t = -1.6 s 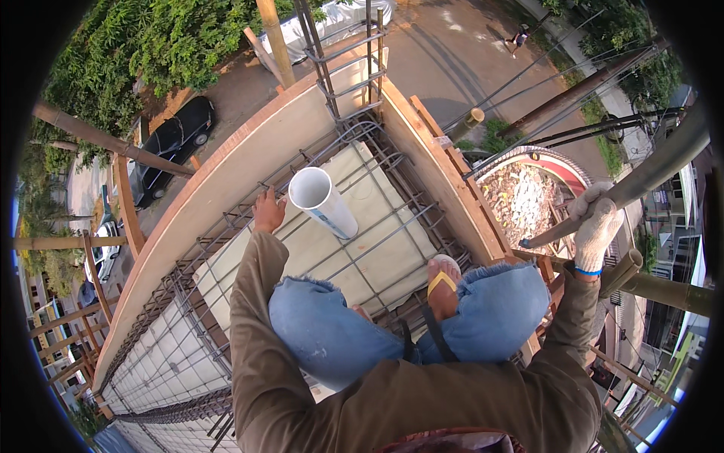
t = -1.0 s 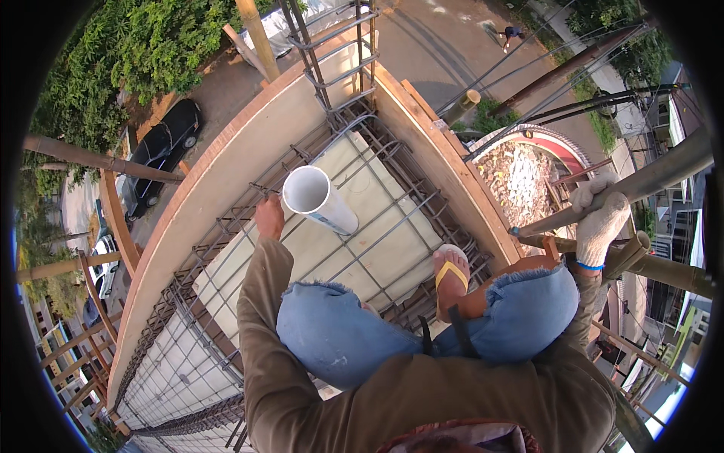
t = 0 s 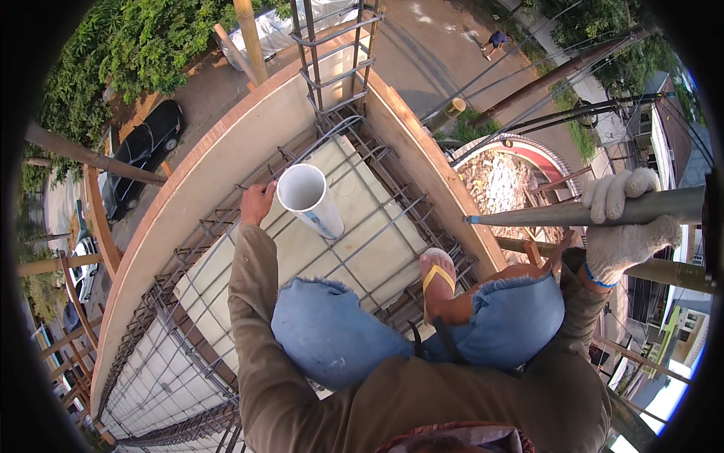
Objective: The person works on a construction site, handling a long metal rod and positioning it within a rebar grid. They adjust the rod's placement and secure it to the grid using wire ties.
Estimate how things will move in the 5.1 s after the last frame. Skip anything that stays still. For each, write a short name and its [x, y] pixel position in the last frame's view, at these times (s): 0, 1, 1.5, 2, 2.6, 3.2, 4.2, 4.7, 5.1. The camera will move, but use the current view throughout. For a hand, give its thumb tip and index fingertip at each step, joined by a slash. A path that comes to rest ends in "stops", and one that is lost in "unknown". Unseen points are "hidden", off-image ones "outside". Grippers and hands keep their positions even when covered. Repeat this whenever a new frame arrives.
long galvanized metal pipe: [650, 206] [638, 184] [662, 149] [519, 35] [487, 70] [482, 79] [464, 23] outside hidden
long thin steel rod with hooked end: [273, 181] [258, 207] [248, 184] [137, 192] [79, 219] [79, 242] [50, 262] hidden hidden
left hand: [275, 184]/[269, 195] [272, 210]/[267, 208] [245, 186]/[237, 204] [130, 211]/[135, 238] [73, 242]/[90, 272] [73, 255]/[90, 287] [43, 283]/[72, 308] unknown
right hand: [682, 248]/[632, 186] [679, 226]/[629, 163] [671, 169]/[620, 149] [549, 149]/[552, 143] [525, 164]/[533, 157] [520, 164]/[525, 159] [506, 149]/[511, 140] [554, 132]/[546, 121] [548, 127]/[543, 116]

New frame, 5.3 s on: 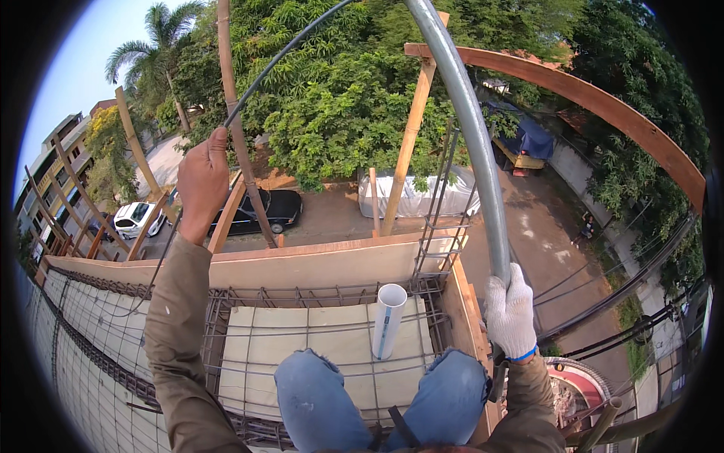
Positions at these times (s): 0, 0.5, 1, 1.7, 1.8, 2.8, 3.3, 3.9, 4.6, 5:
long galvanized metal pipe: [483, 164] [472, 173] [528, 243] [583, 279] [582, 278] [591, 307] [580, 316] [588, 328] [597, 320] [601, 335]
long thin steel rod with hooked end: [226, 125] [236, 119] [294, 149] [359, 294] [361, 299] [345, 307] [339, 305] [338, 312] [336, 309] [326, 329]
left hand: [224, 128]/[221, 157] [228, 126]/[228, 147] [297, 154]/[288, 167] [359, 294]/[344, 303] [361, 301]/[347, 310] [353, 308]/[340, 309] [342, 304]/[328, 312] [340, 312]/[325, 318] [337, 309]/[325, 309] [326, 332]/[320, 326]
right hand: [493, 280]/[495, 278] [475, 282]/[480, 283] [543, 315]/[551, 318] [560, 333]/[557, 337] [560, 335]/[557, 338] [561, 335]/[559, 344] [556, 343]/[554, 350] [557, 357]/[558, 359] [551, 356]/[555, 356] [564, 360]/[563, 357]

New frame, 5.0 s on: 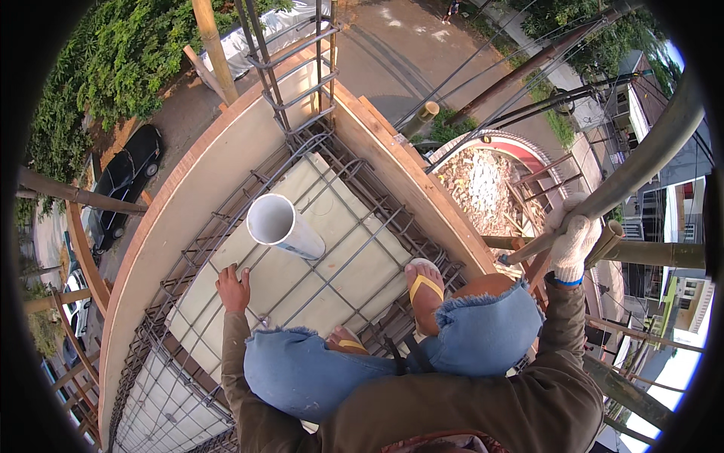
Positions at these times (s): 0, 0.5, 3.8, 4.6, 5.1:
long galvanized metal pipe: [622, 183] [608, 195] outside outside outside
long thin steel rod with hooked end: [242, 265] [242, 283] [226, 282] stops
left hand: [245, 268]/[235, 266] [242, 284]/[239, 294] outside [386, 445]/[398, 443] [415, 434]/[419, 437]

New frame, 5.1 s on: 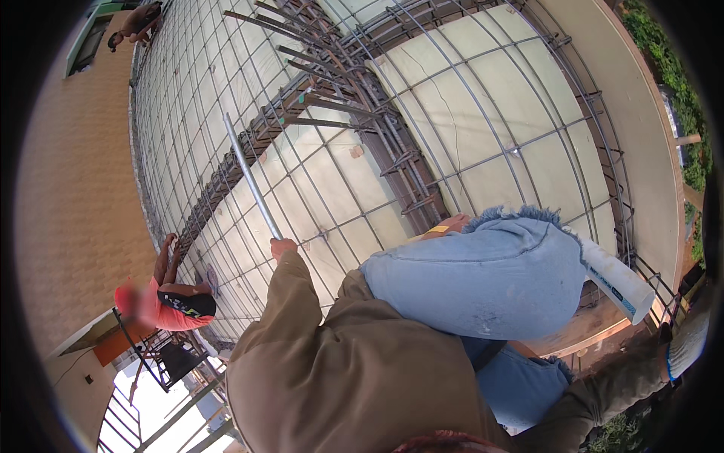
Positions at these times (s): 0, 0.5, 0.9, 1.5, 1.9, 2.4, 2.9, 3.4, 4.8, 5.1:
left hand: [285, 237]/[279, 240] [362, 186]/[356, 181] [637, 184]/[638, 164] [634, 302]/[642, 281] [618, 323]/[631, 309] [644, 292]/[661, 272] [521, 197]/[532, 189] [483, 241]/[494, 242] [434, 167]/[428, 160] [435, 167]/[430, 158]

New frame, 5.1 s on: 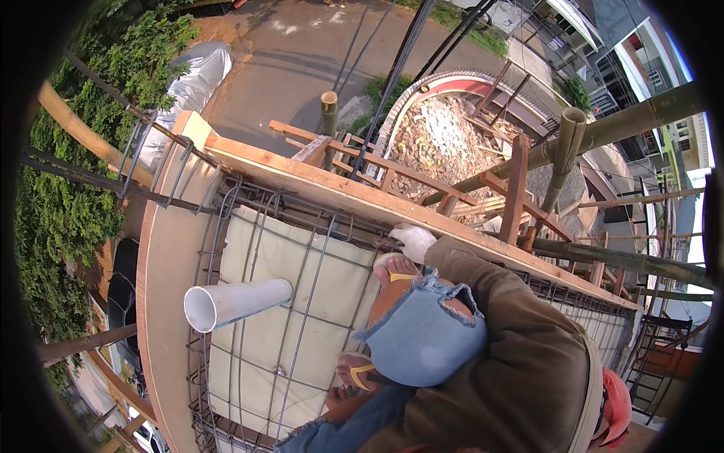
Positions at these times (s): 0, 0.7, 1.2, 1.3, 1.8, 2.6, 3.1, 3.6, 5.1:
steel wire-tying pincers: [388, 242] [385, 241] [424, 241] [443, 223] [461, 221] [457, 220] [447, 227] [443, 231] [434, 272]
left hand: [342, 386]/[340, 390] [339, 379]/[337, 383] [313, 332]/[309, 329] [325, 319]/[322, 314] [327, 240]/[321, 230] [316, 289]/[310, 286] [370, 300]/[365, 300] [361, 294]/[346, 289] [382, 280]/[379, 289]
right hand: [405, 245]/[392, 238] [398, 244]/[389, 237] [423, 245]/[425, 234] [439, 235]/[447, 228] [456, 233]/[469, 228] [454, 232]/[466, 224] [447, 240]/[460, 229] [445, 242]/[456, 231] [439, 294]/[439, 272]

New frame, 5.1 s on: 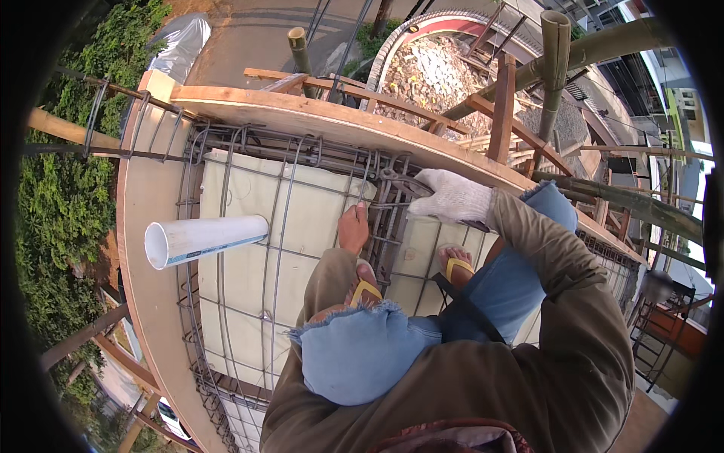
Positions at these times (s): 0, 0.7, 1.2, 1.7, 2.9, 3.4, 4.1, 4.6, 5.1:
steel wire-tying pincers: [409, 186] [388, 179] [375, 184] [374, 179] [392, 185] [422, 233] [385, 194] hidden hidden
thin tie wire strand: hidden hidden hidden hidden hidden hidden hidden [278, 356] [288, 345]
left hand: [362, 204]/[361, 215] [354, 199]/[356, 211] [353, 203]/[358, 204] [354, 205]/[359, 204] [357, 199]/[358, 209] [360, 199]/[360, 208] [363, 197]/[361, 207] [322, 300]/[324, 302] [316, 330]/[308, 326]
right hand: [416, 209]/[417, 186] [373, 196]/[376, 198] [360, 198]/[364, 198] [359, 199]/[362, 203] [381, 203]/[382, 205] [401, 255]/[402, 255] [377, 201]/[387, 183] [344, 207]/[339, 192] [347, 215]/[340, 199]

